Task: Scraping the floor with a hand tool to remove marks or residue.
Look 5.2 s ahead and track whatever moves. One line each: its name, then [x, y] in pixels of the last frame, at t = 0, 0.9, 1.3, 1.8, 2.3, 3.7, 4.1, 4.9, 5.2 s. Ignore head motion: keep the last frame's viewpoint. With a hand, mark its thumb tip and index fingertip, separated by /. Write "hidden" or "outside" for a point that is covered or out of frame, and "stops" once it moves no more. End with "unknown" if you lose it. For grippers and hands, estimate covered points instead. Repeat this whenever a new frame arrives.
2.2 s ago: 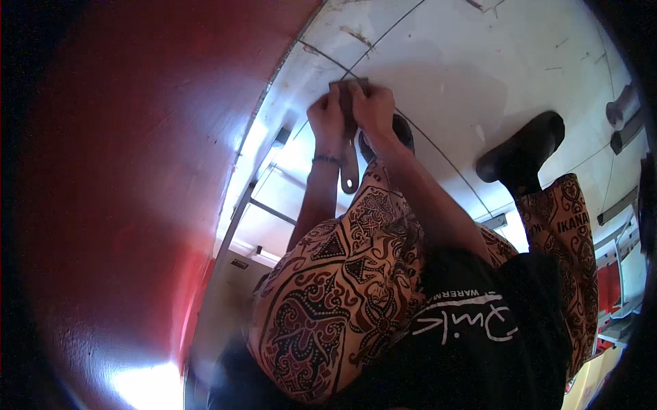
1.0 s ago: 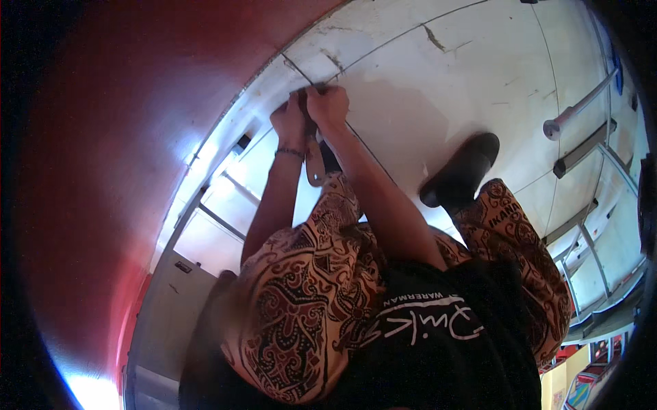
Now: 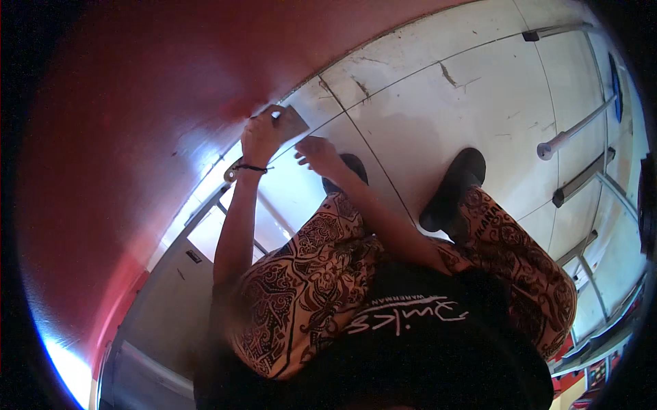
metal putty scraper with wooden handle: [265, 141] [265, 141] [292, 124] [302, 121] [285, 132] [331, 132] [315, 117] [256, 178] [258, 166]
left hand: [283, 116]/[279, 114] [295, 118]/[284, 112] [315, 105]/[303, 98] [325, 101]/[314, 94] [309, 106]/[295, 101] [344, 107]/[337, 103] [326, 100]/[330, 99] [267, 157]/[262, 146] [270, 147]/[270, 131]
right hand: [303, 145]/[300, 148] [382, 112]/[377, 119] [382, 111]/[377, 119] [382, 110]/[376, 120] [382, 113]/[376, 121] [376, 114]/[369, 125] [375, 113]/[366, 122] [296, 154]/[302, 160] [304, 137]/[307, 139]

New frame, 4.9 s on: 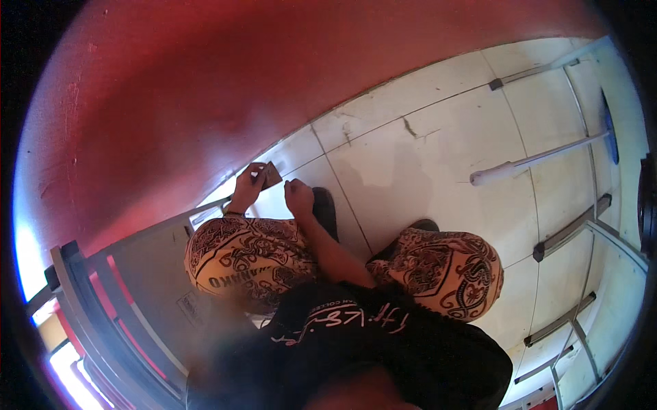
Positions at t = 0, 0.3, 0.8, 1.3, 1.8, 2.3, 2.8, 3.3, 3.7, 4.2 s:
metal putty scraper with wooden handle: [251, 189] [256, 181] [263, 197] [276, 167] [292, 181] [303, 156] [309, 170] [294, 177] [276, 173] [288, 156]
left hand: [263, 175]/[263, 166] [268, 169]/[272, 158] [272, 188]/[274, 180] [288, 156]/[288, 149] [299, 157]/[299, 171] [306, 143]/[312, 154] [311, 147]/[316, 155] [294, 150]/[296, 163] [287, 162]/[279, 157] [303, 145]/[296, 139]
right hand: [287, 181]/[292, 188] [298, 171]/[301, 174] [290, 180]/[295, 187] [341, 137]/[336, 141] [308, 156]/[311, 165] [313, 137]/[315, 147] [317, 140]/[322, 145] [313, 153]/[314, 162] [312, 158]/[311, 162] [312, 158]/[310, 163]

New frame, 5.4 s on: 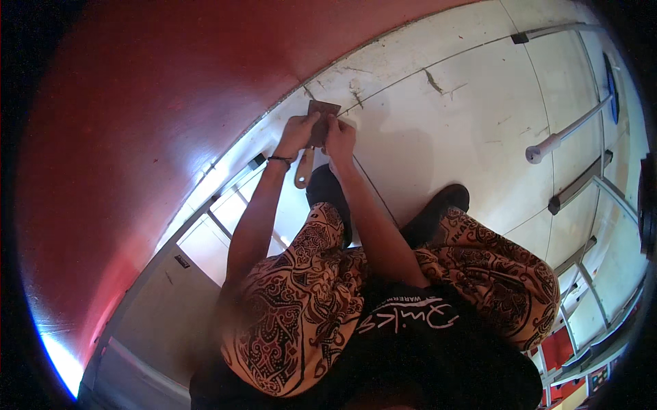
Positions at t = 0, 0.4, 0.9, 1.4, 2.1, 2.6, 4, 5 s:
metal putty scraper with wooden handle: [313, 142] [326, 142] [323, 118] [326, 118] [332, 108] [308, 145] [269, 135] [287, 126]
left hand: [315, 112]/[317, 126] [324, 103]/[331, 118] [325, 93]/[333, 107] [329, 89]/[336, 101] [333, 79]/[339, 92] [316, 122]/[308, 124] [279, 112]/[275, 107] [301, 108]/[299, 93]
right hand: [330, 114]/[323, 124] [339, 100]/[336, 112] [340, 90]/[335, 100] [343, 87]/[338, 93] [350, 78]/[346, 86] [332, 124]/[320, 134] [274, 173]/[281, 181] [283, 155]/[281, 160]

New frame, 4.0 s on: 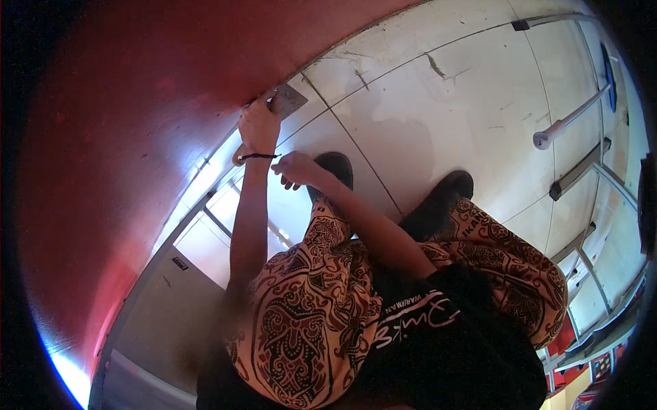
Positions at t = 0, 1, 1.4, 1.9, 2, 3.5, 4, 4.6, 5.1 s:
metal putty scraper with wooden handle: [266, 125] [284, 114] [325, 87] [276, 131] [288, 118] [317, 137] [359, 101] [357, 95] [361, 101]
left hand: [276, 100]/[271, 96] [298, 96]/[296, 81] [340, 75]/[341, 61] [290, 112]/[286, 94] [309, 100]/[305, 83] [334, 108]/[323, 114] [378, 74]/[366, 82] [379, 66]/[366, 75] [380, 73]/[367, 78]
right hand: [272, 164]/[280, 173] [281, 146]/[278, 151] [280, 150]/[278, 143] [280, 146]/[278, 150] [281, 149]/[277, 148] [343, 114]/[329, 123] [385, 86]/[370, 91] [385, 76]/[371, 84] [384, 81]/[368, 92]

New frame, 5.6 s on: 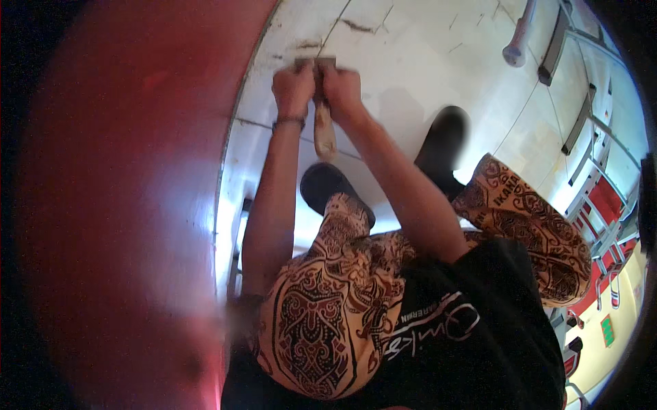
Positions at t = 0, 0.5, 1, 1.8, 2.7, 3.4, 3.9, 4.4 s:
metal putty scraper with wooden handle: [320, 99] [322, 91] [324, 92] [300, 108] [304, 114] [285, 156] [292, 134] [290, 96]
left hand: [311, 60]/[307, 72] [313, 53]/[312, 60] [316, 56]/[315, 60] [290, 67]/[293, 71] [292, 80]/[291, 86] [272, 105]/[279, 113] [275, 84]/[277, 96] [275, 67]/[282, 74]
right hand: [324, 66]/[319, 76] [321, 57]/[323, 70] [318, 57]/[323, 65] [295, 78]/[301, 79] [300, 81]/[306, 97] [283, 110]/[286, 122] [283, 87]/[291, 103] [289, 63]/[292, 71]

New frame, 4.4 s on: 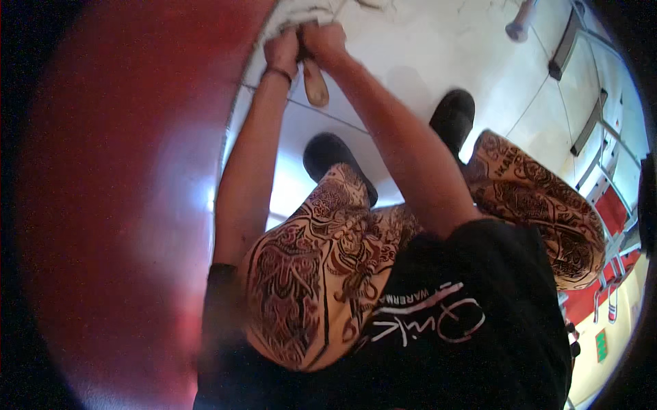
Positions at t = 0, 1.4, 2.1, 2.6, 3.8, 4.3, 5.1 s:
metal putty scraper with wooden handle: [307, 59] [347, 124] [349, 89] [320, 99] [353, 39] [259, 120] [274, 64]
left hand: [295, 32]/[301, 40] [349, 81]/[347, 86] [348, 51]/[349, 56] [317, 68]/[311, 80] [357, 4]/[350, 18] [270, 93]/[257, 88] [290, 41]/[281, 31]
right hand: [309, 28]/[311, 36] [357, 82]/[353, 95] [359, 52]/[351, 68] [332, 66]/[323, 83] [373, 13]/[359, 25] [354, 57]/[355, 59] [349, 58]/[356, 59]

